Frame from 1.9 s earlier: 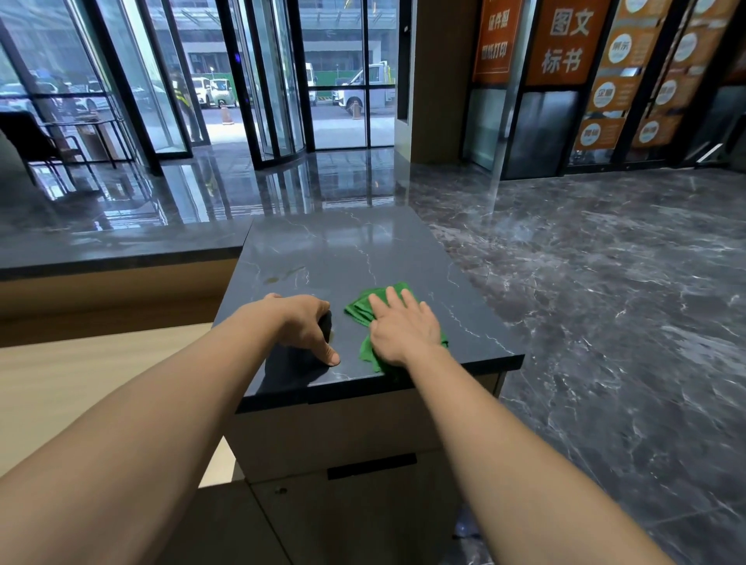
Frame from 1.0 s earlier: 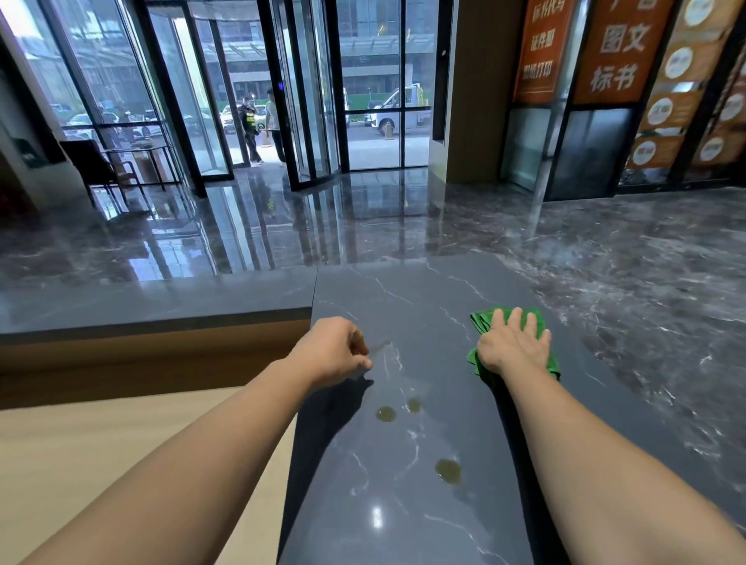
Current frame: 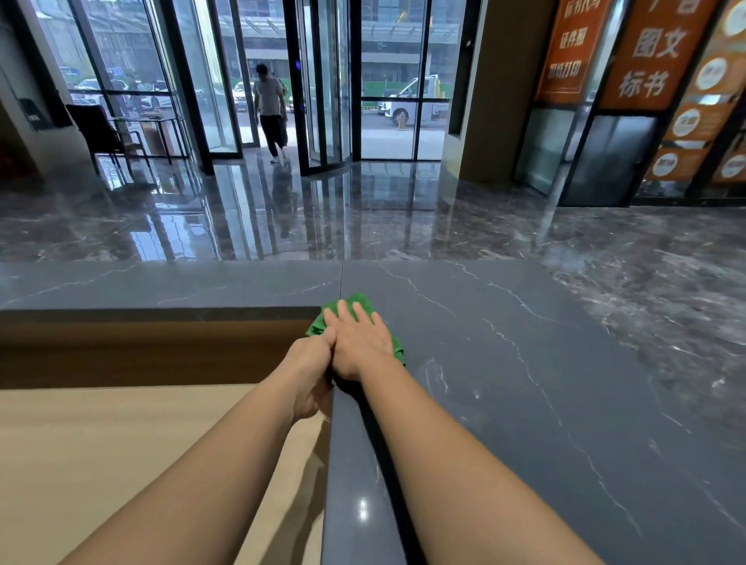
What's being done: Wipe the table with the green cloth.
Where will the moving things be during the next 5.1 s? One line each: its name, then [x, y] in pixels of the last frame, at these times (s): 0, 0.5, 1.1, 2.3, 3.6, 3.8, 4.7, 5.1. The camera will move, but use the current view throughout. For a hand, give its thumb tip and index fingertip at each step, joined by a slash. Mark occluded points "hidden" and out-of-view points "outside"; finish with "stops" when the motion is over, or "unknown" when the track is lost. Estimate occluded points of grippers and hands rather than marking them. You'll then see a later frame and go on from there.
green cloth: [356, 328] [440, 334] [450, 345] [514, 387] [569, 461] [470, 499] [678, 511] outside
left hand: [337, 329]/[352, 333] [333, 333]/[344, 357] [322, 342]/[330, 358] [288, 404]/[305, 436] [303, 478]/[311, 497] [295, 497]/[304, 510] [304, 502]/[314, 511] [254, 543]/[289, 557]
right hand: [336, 343]/[327, 303] [441, 332]/[430, 305] [423, 344]/[431, 309] [486, 386]/[487, 347] [544, 461]/[549, 402] [433, 507]/[456, 427] [673, 511]/[653, 448] outside/[554, 503]

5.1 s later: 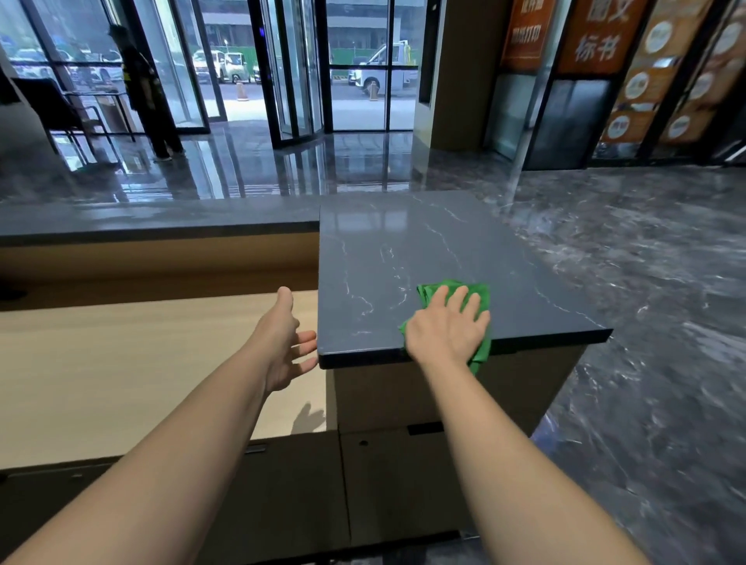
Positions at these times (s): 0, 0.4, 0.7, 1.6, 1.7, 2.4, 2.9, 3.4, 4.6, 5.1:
green cloth: [452, 320] [330, 340] [322, 354] [321, 275] [320, 266] [321, 254] [318, 306] [313, 365] [505, 336] [559, 326]
left hand: [284, 290]/[301, 323] [250, 300]/[269, 324] [289, 306]/[320, 324] [292, 234]/[328, 270] [293, 228]/[321, 264] [296, 216]/[331, 237] [287, 257]/[332, 291] [304, 326]/[326, 335] [515, 336]/[499, 321] [560, 325]/[555, 318]
right hand: [419, 317]/[444, 286] [299, 345]/[306, 311] [308, 333]/[308, 319] [305, 264]/[313, 257] [307, 256]/[314, 250] [307, 247]/[312, 244] [300, 293]/[309, 291] [306, 359]/[308, 318] [507, 347]/[486, 301] [569, 333]/[555, 320]

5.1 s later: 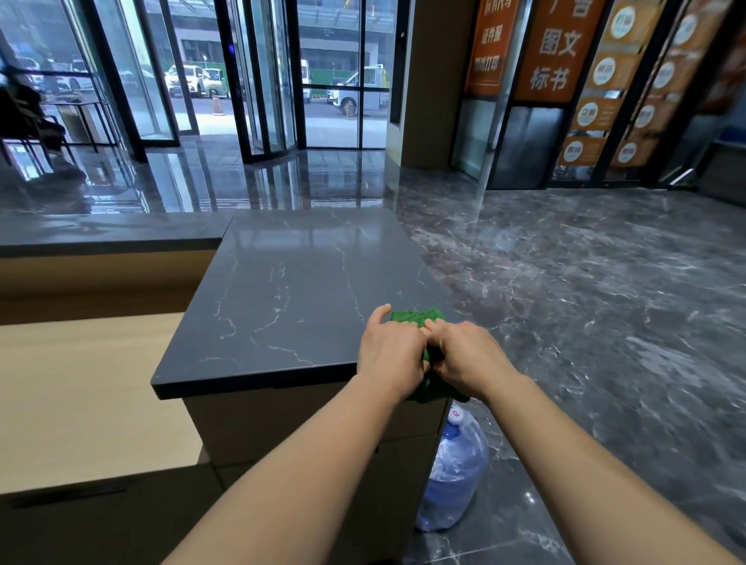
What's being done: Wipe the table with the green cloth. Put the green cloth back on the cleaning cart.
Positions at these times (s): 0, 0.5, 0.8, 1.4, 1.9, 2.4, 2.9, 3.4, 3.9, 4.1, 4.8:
green cloth: [423, 347] [300, 366] [192, 377] [147, 377] [247, 422] outside hidden hidden hidden hidden hidden
left hand: [422, 346]/[422, 339] [287, 363]/[290, 358] [178, 377]/[183, 380] [120, 351]/[140, 335] [267, 428]/[289, 338] outside/[560, 536] unknown
right hand: [430, 354]/[423, 341] [296, 367]/[294, 341] [198, 375]/[200, 359] [188, 324]/[199, 370] [311, 376]/[299, 375] outside/[625, 564] unknown

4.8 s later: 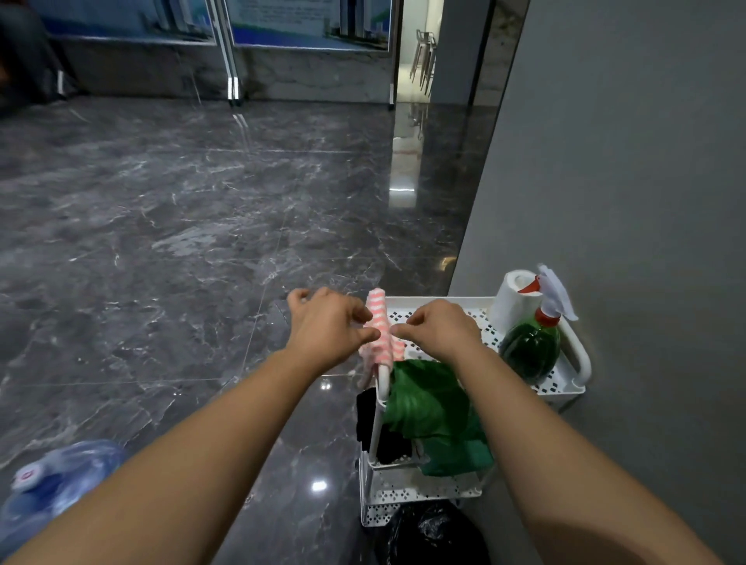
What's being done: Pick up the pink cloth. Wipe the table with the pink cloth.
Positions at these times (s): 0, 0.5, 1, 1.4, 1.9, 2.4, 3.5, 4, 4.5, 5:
pink and white striped cloth: [378, 328] [367, 334] [194, 299] outside hidden hidden hidden hidden hidden hidden
left hand: [382, 323]/[372, 312] [291, 327]/[284, 320] [141, 337]/[124, 335] outside unknown
right hand: [388, 327]/[407, 334] [381, 309]/[385, 302] [192, 282]/[201, 289] outside unknown

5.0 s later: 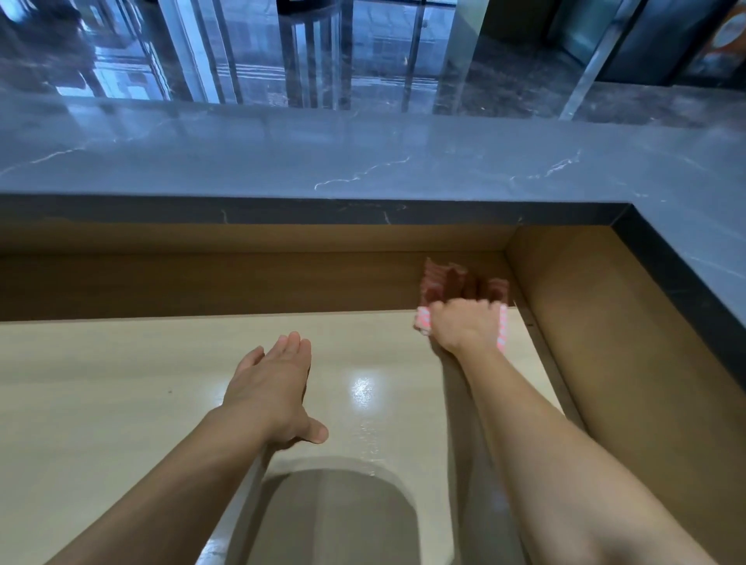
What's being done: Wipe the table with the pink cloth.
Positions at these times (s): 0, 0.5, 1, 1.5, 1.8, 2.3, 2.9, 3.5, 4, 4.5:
pink and white striped cloth: [463, 305] [372, 297] [425, 310] [418, 340] [504, 347] [324, 417] [498, 404] [430, 456] [477, 473] [380, 549]
left hand: [330, 421]/[307, 323] [329, 422]/[309, 324] [327, 425]/[307, 325] [326, 428]/[304, 329] [328, 428]/[307, 340] [301, 503]/[279, 451] [327, 559]/[298, 479] [326, 561]/[298, 470] [328, 560]/[300, 453] outside/[296, 508]
right hand: [442, 300]/[449, 312] [359, 297]/[364, 269] [404, 308]/[412, 316] [403, 337]/[411, 304] [482, 341]/[497, 314] [305, 418]/[314, 367] [461, 396]/[477, 357] [415, 453]/[420, 398] [450, 459]/[469, 410] [365, 549]/[376, 475]

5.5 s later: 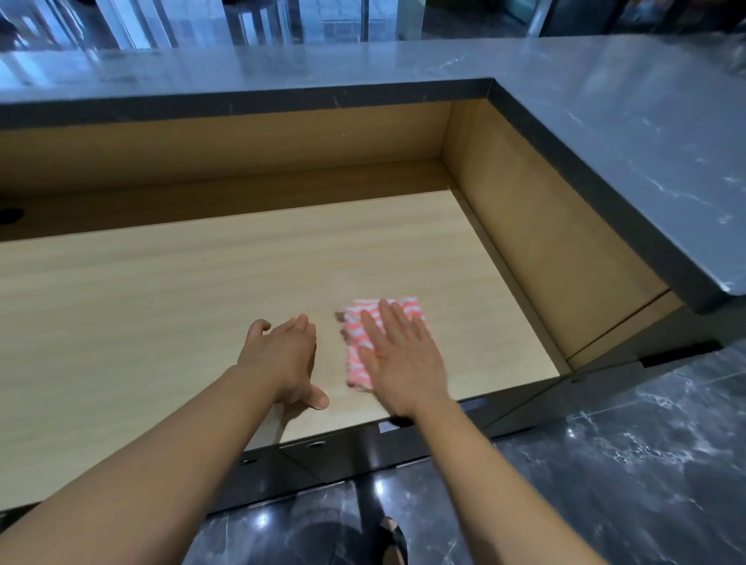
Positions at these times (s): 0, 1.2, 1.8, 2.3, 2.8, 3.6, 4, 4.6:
pink and white striped cloth: [384, 341] [483, 334] [310, 378] [238, 369] [268, 346] [332, 305] [179, 317] [304, 255]
left hand: [330, 396]/[312, 341] [327, 396]/[303, 340] [142, 385]/[144, 337] [118, 377]/[128, 333] [125, 377]/[122, 313] [128, 357]/[128, 321] [101, 330]/[117, 293] [139, 299]/[121, 256]
right hand: [376, 344]/[374, 300] [467, 337]/[465, 298] [270, 370]/[302, 328] [208, 377]/[231, 326] [228, 335]/[256, 299] [307, 302]/[326, 273] [139, 312]/[162, 277] [274, 246]/[293, 226]

